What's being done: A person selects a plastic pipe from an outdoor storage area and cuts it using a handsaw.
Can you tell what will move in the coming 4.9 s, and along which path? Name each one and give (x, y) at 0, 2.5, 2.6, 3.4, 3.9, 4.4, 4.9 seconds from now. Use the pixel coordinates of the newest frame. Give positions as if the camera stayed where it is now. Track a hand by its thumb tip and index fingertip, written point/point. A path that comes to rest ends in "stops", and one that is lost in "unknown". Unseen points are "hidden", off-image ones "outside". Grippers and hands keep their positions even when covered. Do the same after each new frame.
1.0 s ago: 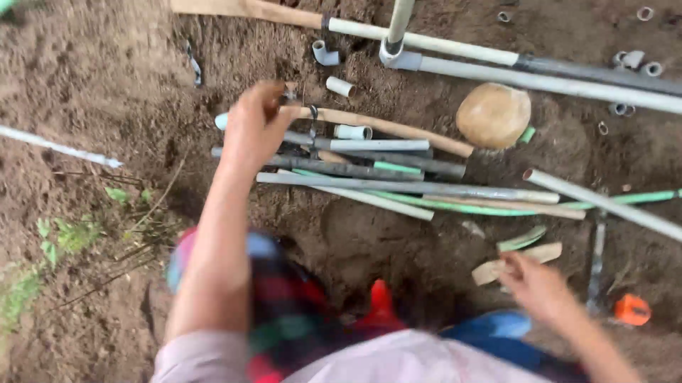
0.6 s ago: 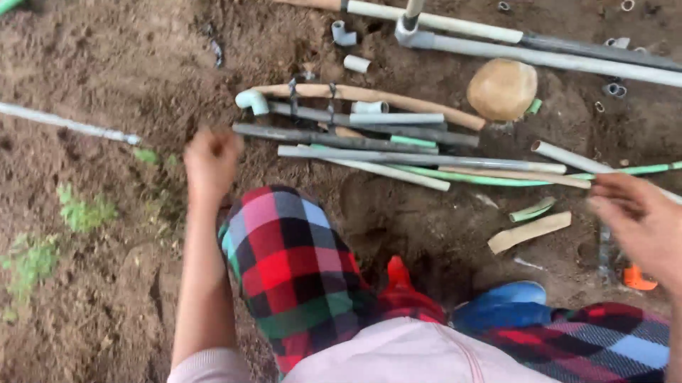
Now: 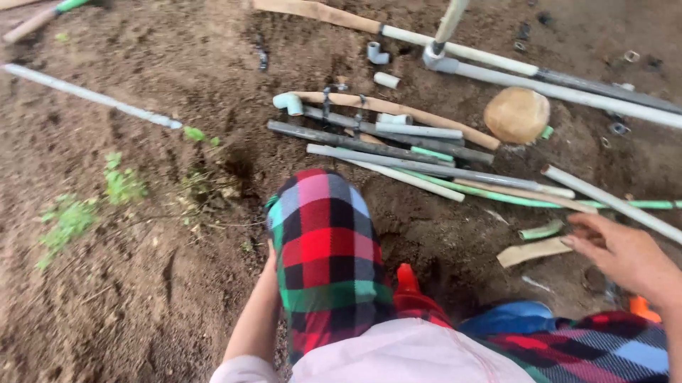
long gray plastic pipe: (439, 170) (439, 170) (439, 170) (431, 162) (323, 133) (357, 141) (369, 141)
light gray pipe with end coupling: (620, 206) (631, 220) (660, 219) (660, 219) (660, 219) (675, 223) outside
short pale blue-gray pipe: (418, 131) (439, 136) (439, 135) (433, 124) stops
left hand: (201, 241)/(201, 244) (444, 141)/(446, 123) (440, 139)/(442, 119) (428, 162)/(431, 131) (402, 144)/(408, 128) (428, 149)/(428, 131) (437, 151)/(437, 132)
right hand: (568, 242)/(569, 223) (644, 216)/(657, 206) (612, 205)/(621, 197) (454, 170)/(453, 156) (568, 131)/(573, 130) (575, 162)/(569, 173) (598, 189)/(600, 208)

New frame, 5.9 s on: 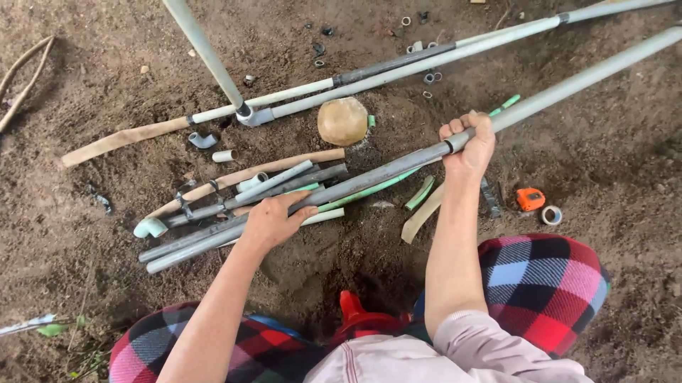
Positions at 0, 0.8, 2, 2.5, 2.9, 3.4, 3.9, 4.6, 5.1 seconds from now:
long gray plastic pipe: (304, 204) (340, 187) (327, 178) (318, 181) (313, 173) (323, 180) (317, 180) (324, 178) (336, 175)
light gray pipe with end coupling: (575, 83) (603, 95) (596, 88) (589, 97) (600, 113) (571, 113) (580, 111) (527, 126) (496, 130)
left hand: (314, 208)/(306, 192) (315, 208)/(307, 194) (299, 205)/(295, 185) (269, 211)/(259, 194) (229, 217)/(219, 193) (229, 198)/(229, 198) (238, 214)/(228, 199) (257, 210)/(242, 189) (267, 206)/(266, 188)
right hand: (468, 115)/(477, 124) (458, 120)/(472, 131) (430, 114)/(439, 128) (443, 115)/(445, 121) (465, 118)/(472, 137) (458, 119)/(466, 128) (448, 121)/(456, 135) (446, 124)/(451, 136) (444, 122)/(450, 133)

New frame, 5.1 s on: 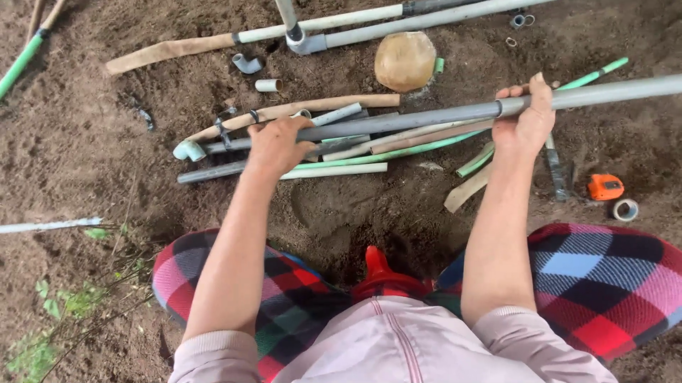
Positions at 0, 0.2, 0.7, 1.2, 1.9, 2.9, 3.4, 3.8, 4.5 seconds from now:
long gray plastic pipe: (389, 123) (374, 119) (299, 101) (337, 92) (462, 108) (539, 133) (528, 134) (539, 140) (538, 130)
light gray pipe with end coupling: (602, 94) (654, 104) (639, 126) (579, 134) (595, 143) stops
dark gray plastic pipe: (279, 159) (279, 159) (279, 159) (279, 159) (279, 159) (279, 159) (279, 159) (271, 165) (260, 134)
left hand: (310, 146)/(311, 126) (263, 133)/(263, 113) (201, 139)/(193, 120) (226, 135)/(221, 118) (344, 133)/(335, 111) (330, 180)/(332, 164) (337, 178)/(336, 170) (299, 162)/(301, 153) (314, 132)/(311, 119)
right hand: (535, 75)/(538, 90) (546, 86)/(548, 94) (515, 118)/(515, 121) (507, 127)/(524, 126) (392, 120)/(378, 118) (504, 140)/(478, 118) (497, 144)/(478, 116) (498, 150)/(477, 122) (497, 143)/(476, 110)

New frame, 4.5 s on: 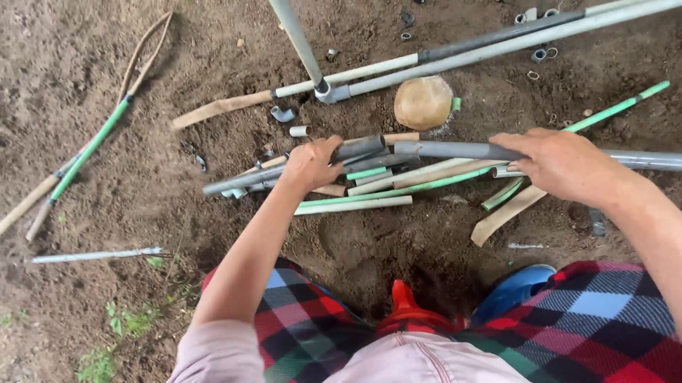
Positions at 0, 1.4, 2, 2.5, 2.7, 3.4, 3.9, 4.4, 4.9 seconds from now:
long gray plastic pipe: (554, 155) (588, 186) (513, 135) (548, 131) (536, 139) (523, 145) (509, 170) (529, 165) (553, 159)
dark gray plastic pipe: (293, 168) (311, 180) (283, 173) (275, 174) (276, 171) (321, 166) (338, 168) (358, 161) (341, 160)
left hand: (341, 165)/(338, 154) (376, 193)/(382, 163) (348, 174)/(347, 147) (350, 176)/(351, 148) (351, 175)/(355, 147) (364, 172)/(385, 140) (390, 180)/(397, 148) (179, 235)/(180, 231) (170, 301)/(165, 300)
right hand: (513, 169)/(490, 139) (447, 190)/(433, 172) (513, 159)/(507, 126) (499, 149)/(496, 132) (490, 156)/(488, 142) (479, 164)/(480, 145) (463, 176)/(456, 148) (483, 160)/(476, 142) (468, 166)/(467, 140)

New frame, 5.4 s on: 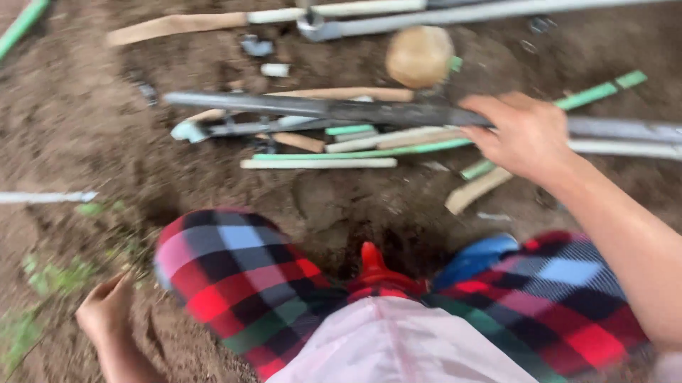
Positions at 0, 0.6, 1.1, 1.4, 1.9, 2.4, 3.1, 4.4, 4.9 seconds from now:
long gray plastic pipe: (597, 128) (587, 125) (551, 131) (552, 128) (407, 82) (402, 78) (412, 85) (432, 101) (432, 95)
light gray pipe with end coupling: (613, 148) (613, 148) (613, 148) (613, 148) (613, 148) (611, 145) outside outside outside
dark gray plastic pipe: (330, 109) (305, 97) (252, 105) (245, 91) (198, 112) (195, 121) (157, 122) (190, 127) (179, 123)
left hand: (129, 280)/(127, 279) (184, 181)/(183, 179) (425, 118)/(411, 109) (378, 109)/(365, 104) (303, 95)/(288, 92) (290, 92)/(283, 100) (299, 94)/(289, 102) (325, 112)/(312, 113) (328, 108)/(314, 97)
right hand: (464, 125)/(467, 104) (457, 114)/(453, 108) (435, 129)/(442, 106) (430, 127)/(440, 106) (593, 71)/(597, 75) (500, 137)/(502, 155) (590, 89)/(591, 96) (574, 63)/(574, 76) (580, 51)/(574, 54)

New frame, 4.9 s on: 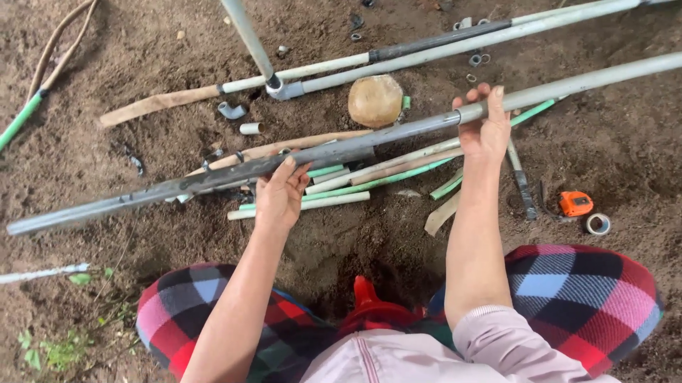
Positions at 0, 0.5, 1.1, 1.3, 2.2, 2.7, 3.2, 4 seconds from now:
light gray pipe with end coupling: (578, 84) (554, 100) (499, 119) (492, 123) (480, 126) (655, 85) (636, 89) (631, 84)
dark gray plastic pipe: (158, 193) (170, 194) (168, 188) (176, 182) (170, 188) (195, 183) (177, 190) (176, 188)
left hand: (293, 160)/(280, 152) (300, 162)/(286, 155) (279, 155)/(274, 153) (285, 159)/(276, 163) (292, 154)/(281, 157) (291, 163)/(277, 163) stops
right hand: (498, 86)/(496, 88) (495, 92)/(493, 96) (495, 90)/(491, 96) (497, 92)/(492, 99) (498, 89)/(497, 96) (486, 96)/(483, 103) (492, 96)/(490, 102) (494, 98)/(487, 105)

